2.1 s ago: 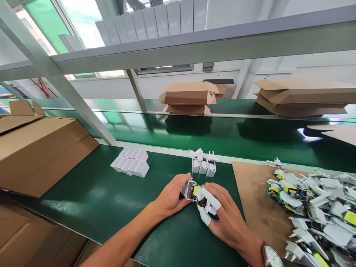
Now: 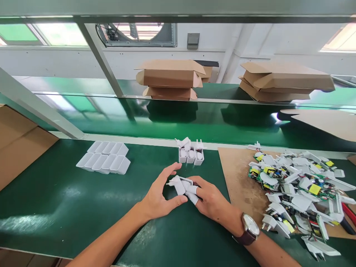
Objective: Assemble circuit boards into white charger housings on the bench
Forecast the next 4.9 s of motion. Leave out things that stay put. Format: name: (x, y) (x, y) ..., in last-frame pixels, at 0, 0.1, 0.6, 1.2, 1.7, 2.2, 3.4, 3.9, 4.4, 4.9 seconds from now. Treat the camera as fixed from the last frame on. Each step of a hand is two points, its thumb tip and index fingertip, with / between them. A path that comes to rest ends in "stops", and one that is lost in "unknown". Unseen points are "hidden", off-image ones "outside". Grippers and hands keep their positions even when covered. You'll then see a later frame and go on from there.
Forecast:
white charger housing: (185, 185) (184, 187) (184, 187) (185, 193) (173, 168) (169, 151) (176, 153) stops
white charger housing: (120, 165) (120, 165) (120, 165) (120, 165) (120, 165) (120, 165) (172, 176) (168, 180) stops
circuit board with plug: hidden hidden hidden hidden hidden hidden hidden (271, 166) (268, 173) (222, 185)
left hand: (183, 198)/(176, 166) (183, 196)/(181, 174) (181, 195)/(182, 181) (187, 198)/(183, 179) (168, 173)/(161, 153) (168, 155)/(162, 140) (182, 184)/(173, 185) (177, 187)/(169, 189) (176, 188)/(167, 191) (178, 191)/(169, 191)
right hand: (193, 194)/(182, 191) (193, 193)/(181, 188) (190, 194)/(180, 186) (190, 184)/(180, 188) (204, 176)/(198, 168) (197, 172)/(200, 155) (282, 181)/(274, 176) (290, 171)/(277, 169) (288, 184)/(271, 178) (219, 190)/(218, 184)

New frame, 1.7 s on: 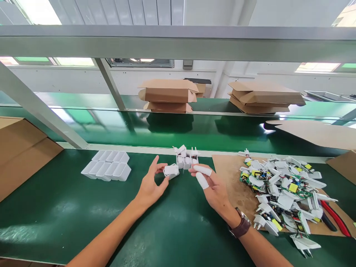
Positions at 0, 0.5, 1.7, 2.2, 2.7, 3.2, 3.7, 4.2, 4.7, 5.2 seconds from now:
white charger housing: (171, 172) (167, 157) (174, 159) stops
white charger housing: (122, 171) (122, 171) (171, 181) (167, 185) (167, 186) (169, 185) (171, 187) (171, 188) (174, 186) (175, 189)
circuit board with plug: hidden hidden hidden (257, 168) (254, 174) (215, 185) (196, 203) (192, 201) (189, 187) (185, 189)
left hand: (166, 177)/(161, 158) (166, 161)/(161, 148) (179, 187)/(172, 189) (175, 189)/(167, 192) (174, 191)/(166, 194) (176, 193)/(168, 194) (175, 195)/(171, 191) (174, 199)/(175, 177) (175, 194)/(174, 170) (175, 192)/(179, 173)
right hand: (198, 177)/(193, 169) (193, 176)/(195, 160) (267, 181)/(261, 177) (272, 171)/(262, 170) (270, 182)/(257, 177) (212, 190)/(211, 184) (197, 209)/(188, 196) (200, 207)/(191, 195) (198, 196)/(192, 182) (196, 197)/(186, 184)

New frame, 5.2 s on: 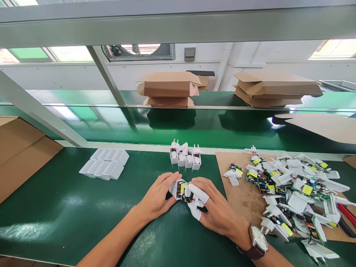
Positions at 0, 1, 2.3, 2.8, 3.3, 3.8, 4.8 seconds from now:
white charger housing: (174, 157) (174, 157) (174, 157) (174, 157) (174, 157) (174, 157) (175, 149)
white charger housing: (176, 189) (177, 189) (186, 194) (185, 192) (183, 191) (185, 194) (168, 148)
circuit board with plug: (185, 191) (186, 189) (181, 191) (178, 194) (177, 192) hidden hidden
row of assembled white chargers: (187, 158) (187, 158) (187, 158) (187, 158) (187, 158) (187, 158) (182, 151)
left hand: (176, 192)/(179, 174) (176, 195)/(179, 173) (178, 201)/(175, 170) (175, 189)/(180, 184) (177, 192)/(177, 179) (186, 201)/(179, 179) (177, 154)/(165, 136)
right hand: (198, 199)/(187, 187) (198, 198)/(189, 183) (195, 197)/(186, 196) (188, 197)/(184, 190) (188, 198)/(181, 189) (188, 188)/(178, 192) (195, 159)/(193, 153)

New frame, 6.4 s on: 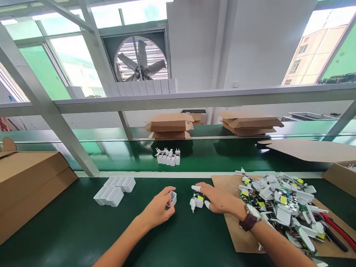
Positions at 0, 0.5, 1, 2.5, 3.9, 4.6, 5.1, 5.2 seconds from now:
white charger housing: (172, 199) (176, 208) (173, 204) (178, 208) (187, 210) (181, 208) (184, 206) (185, 206)
circuit board with plug: (198, 201) (192, 200) (191, 199) (184, 191) (181, 197) (176, 197) hidden hidden
left hand: (168, 203)/(167, 207) (181, 213)/(180, 202) (168, 202)/(178, 198) (179, 207)/(177, 187) (184, 211)/(176, 184) (180, 204)/(178, 196) (187, 214)/(175, 186) (186, 213)/(175, 188)
right hand: (210, 198)/(196, 191) (197, 207)/(191, 191) (201, 208)/(191, 197) (195, 207)/(187, 187) (197, 209)/(186, 207) (188, 210)/(182, 201) (189, 197)/(184, 199) (188, 196)/(183, 202)

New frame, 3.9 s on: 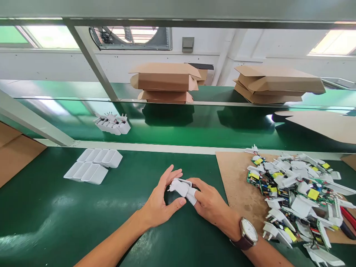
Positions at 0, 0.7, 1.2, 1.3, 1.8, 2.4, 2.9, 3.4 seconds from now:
white charger housing: (184, 188) (179, 187) (183, 190) (184, 191) (182, 193) (187, 182) (183, 192) (187, 166)
circuit board with plug: (179, 186) (171, 187) hidden hidden hidden hidden hidden hidden
left hand: (182, 199)/(173, 167) (177, 190)/(175, 182) (185, 202)/(171, 171) (185, 201)/(171, 176) (184, 201)/(173, 177) (185, 201)/(168, 166) (184, 198)/(173, 178) (187, 173)/(184, 154)
right hand: (197, 194)/(185, 193) (186, 195)/(179, 186) (189, 186)/(182, 183) (189, 186)/(181, 187) (187, 187)/(178, 184) (194, 189)/(185, 187) (188, 185)/(179, 187) (185, 213)/(173, 207)

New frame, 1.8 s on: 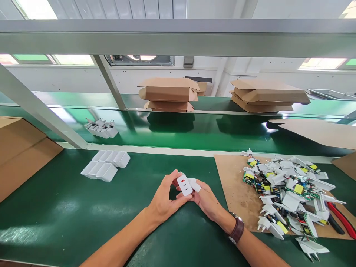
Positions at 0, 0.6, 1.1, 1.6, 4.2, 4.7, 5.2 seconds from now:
white charger housing: (184, 185) (188, 178) (185, 185) (188, 164) (199, 163) stops
white charger housing: (122, 159) (122, 159) (122, 159) (122, 159) hidden (168, 175) (168, 176)
left hand: (186, 193)/(177, 170) (187, 197)/(172, 164) (186, 191)/(176, 171) (188, 172)/(185, 154) unknown
right hand: (189, 180)/(180, 180) (195, 184)/(186, 181) (189, 179)/(181, 182) (186, 203)/(176, 196) (309, 192)/(297, 183) (301, 189)/(290, 181) (293, 182)/(288, 174)

